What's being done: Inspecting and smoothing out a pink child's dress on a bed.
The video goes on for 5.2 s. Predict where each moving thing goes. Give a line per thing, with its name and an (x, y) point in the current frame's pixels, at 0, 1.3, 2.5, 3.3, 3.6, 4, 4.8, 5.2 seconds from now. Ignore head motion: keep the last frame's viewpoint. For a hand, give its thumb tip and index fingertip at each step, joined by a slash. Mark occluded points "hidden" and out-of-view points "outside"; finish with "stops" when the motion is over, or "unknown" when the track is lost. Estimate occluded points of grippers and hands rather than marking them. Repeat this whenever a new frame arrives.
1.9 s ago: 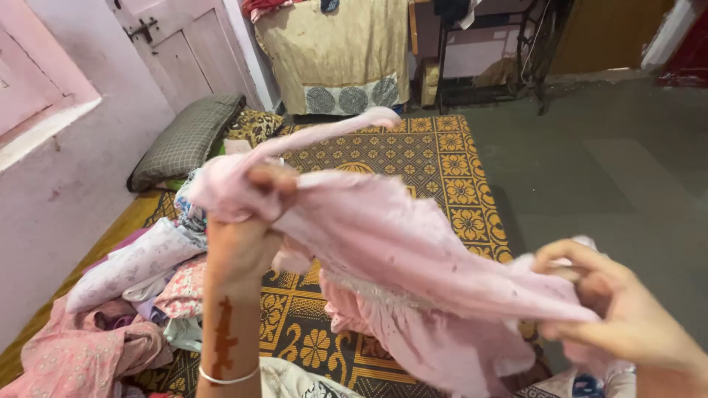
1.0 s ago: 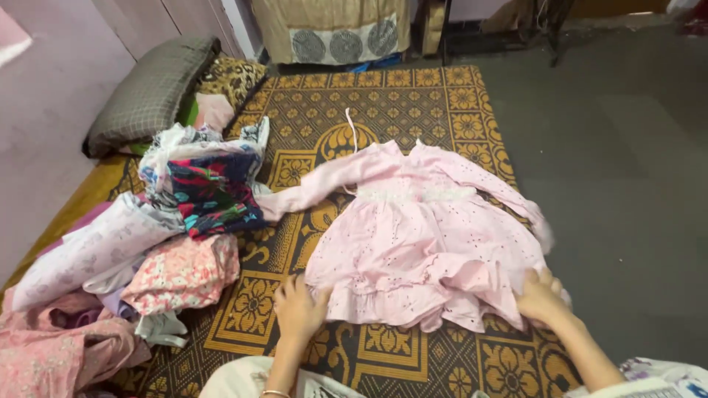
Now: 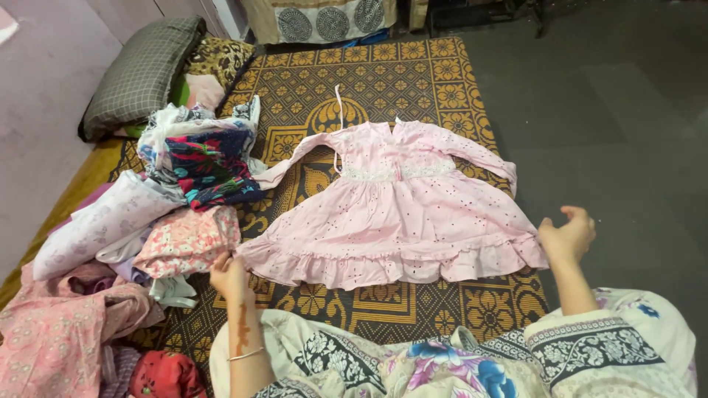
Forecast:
left hand: (236, 258)/(225, 254) (362, 268)/(358, 268) (390, 292)/(391, 285) (312, 258)/(310, 255) (272, 257)/(263, 271) (272, 256)/(270, 258) (405, 307)/(404, 301) (382, 283)/(380, 260)
right hand: (547, 221)/(566, 212) (470, 252)/(462, 246) (446, 288)/(442, 278) (507, 234)/(503, 230) (523, 231)/(541, 250) (548, 244)/(566, 243) (422, 305)/(420, 299) (428, 275)/(422, 256)

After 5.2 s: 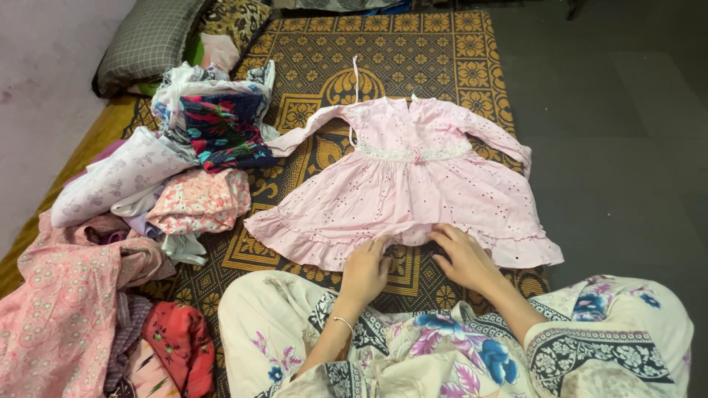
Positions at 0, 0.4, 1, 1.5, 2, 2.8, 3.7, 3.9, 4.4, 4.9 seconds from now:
left hand: (388, 262)/(387, 239) (378, 265)/(379, 250) (369, 285)/(380, 275) (368, 305)/(374, 300) (404, 287)/(404, 257) (386, 298)/(385, 296) (372, 291)/(372, 288) (372, 282)/(367, 281) (382, 270)/(378, 271) (385, 282)/(383, 278)
right hand: (435, 258)/(431, 237) (442, 257)/(441, 230) (456, 260)/(448, 252) (463, 285)/(453, 279) (455, 239)/(453, 231) (450, 295)/(447, 290) (454, 295)/(447, 288) (461, 300)/(450, 296) (488, 280)/(485, 264) (513, 289)/(503, 287)

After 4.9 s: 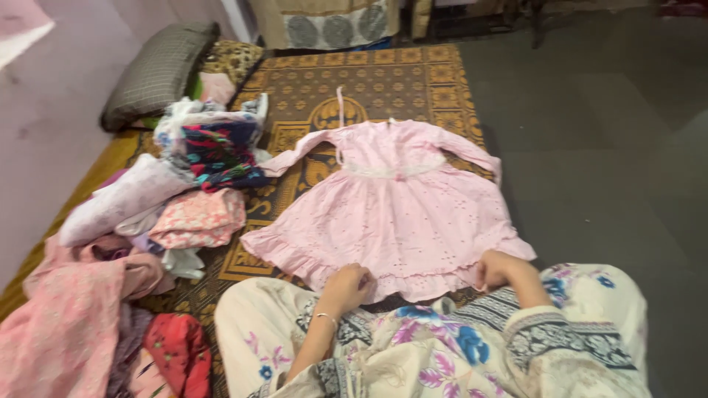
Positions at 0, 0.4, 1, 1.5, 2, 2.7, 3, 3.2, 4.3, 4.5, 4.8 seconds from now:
left hand: (372, 284)/(371, 280) (258, 238)/(251, 230) (238, 236)/(237, 236) (275, 224)/(273, 220) (383, 290)/(383, 282) (378, 290)/(382, 281) (370, 314)/(387, 309) (379, 229)/(382, 228) (402, 227)/(378, 178) (402, 222)/(378, 178) (367, 191)/(353, 173)
right hand: (495, 288)/(486, 287) (520, 216)/(521, 215) (519, 240)/(517, 239) (470, 215)/(471, 209) (417, 307)/(413, 291) (423, 311)/(420, 308) (418, 308)/(413, 308) (405, 213)/(404, 214) (511, 198)/(515, 214) (454, 178)/(474, 166) (418, 193)/(432, 171)

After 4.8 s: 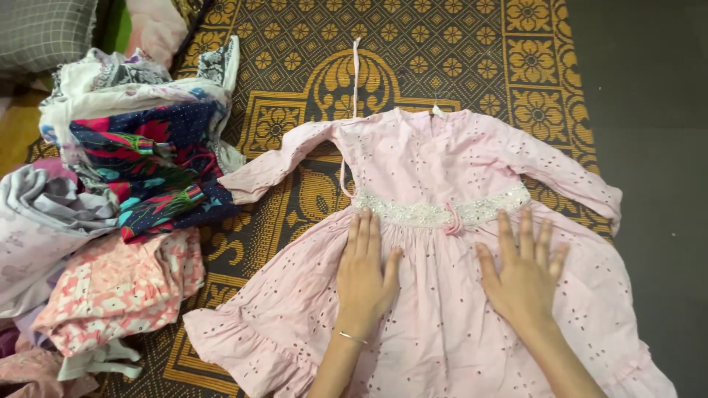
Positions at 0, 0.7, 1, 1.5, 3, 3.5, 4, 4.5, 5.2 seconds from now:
pink child's dress: (438, 256) (438, 256) (438, 256) (438, 256) (438, 256) (415, 244) (436, 292) (442, 343) (442, 343)
left hand: (398, 249)/(374, 215) (350, 230)/(308, 205) (430, 261)/(401, 218) (337, 233)/(297, 210) (302, 276)/(250, 256) (270, 304)/(267, 306) (189, 326)/(205, 325) outside/(126, 390) (422, 261)/(402, 212)
right hand: (480, 249)/(504, 210) (527, 237)/(573, 214) (458, 261)/(468, 225) (515, 245)/(530, 211) (584, 248)/(577, 263) (581, 289)/(582, 287) outside outside (442, 249)/(455, 212)

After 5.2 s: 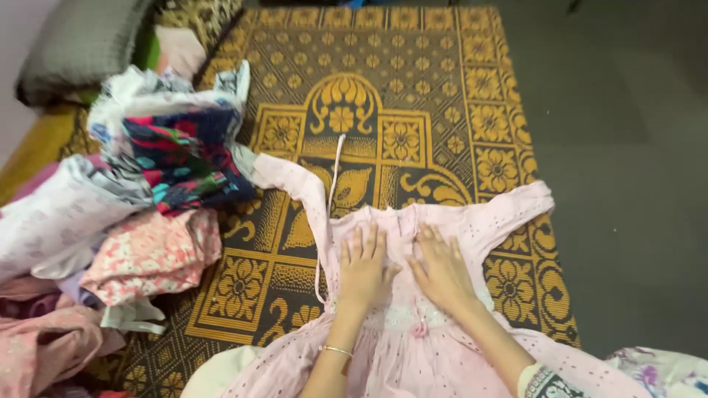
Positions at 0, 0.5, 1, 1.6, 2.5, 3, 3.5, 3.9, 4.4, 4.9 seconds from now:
pink child's dress: (409, 329) (409, 329) (410, 332) (406, 310) (420, 324) (419, 323) (419, 318) (414, 309) (411, 314) (410, 319)
left hand: (396, 269)/(380, 232) (387, 254)/(365, 223) (296, 243)/(300, 242) (234, 237)/(202, 229) (418, 277)/(418, 247) (407, 266)/(416, 255) (355, 249)/(356, 246) (338, 232)/(338, 215) (341, 233)/(337, 230) (349, 234)/(345, 238)
right hand: (410, 260)/(420, 231) (406, 259)/(415, 222) (408, 265)/(417, 229) (412, 262)/(420, 226) (443, 229)/(447, 224) (437, 240)/(438, 242) (457, 226)/(461, 220) (461, 221)/(478, 203) (402, 260)/(397, 246) (405, 257)/(402, 249)

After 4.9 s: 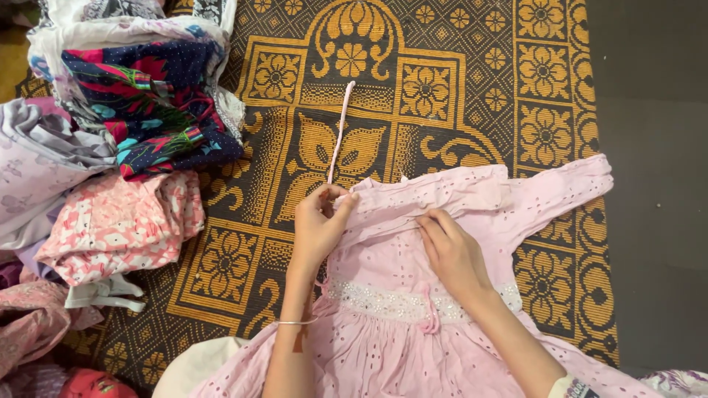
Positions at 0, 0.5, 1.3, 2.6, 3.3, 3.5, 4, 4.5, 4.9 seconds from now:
left hand: (354, 196)/(348, 200) (346, 194)/(344, 192) (341, 194)/(346, 182) (349, 195)/(347, 176) (334, 195)/(322, 185) (331, 195)/(326, 187) (341, 205)/(338, 200) (355, 217)/(350, 214) (357, 217)/(352, 215)
right hand: (423, 232)/(421, 221) (428, 246)/(429, 235) (373, 266)/(365, 248) (360, 301)/(350, 256) (360, 284)/(350, 264) (360, 286)/(348, 268) (352, 294)/(341, 284) (375, 258)/(380, 272) (372, 273)/(376, 284)

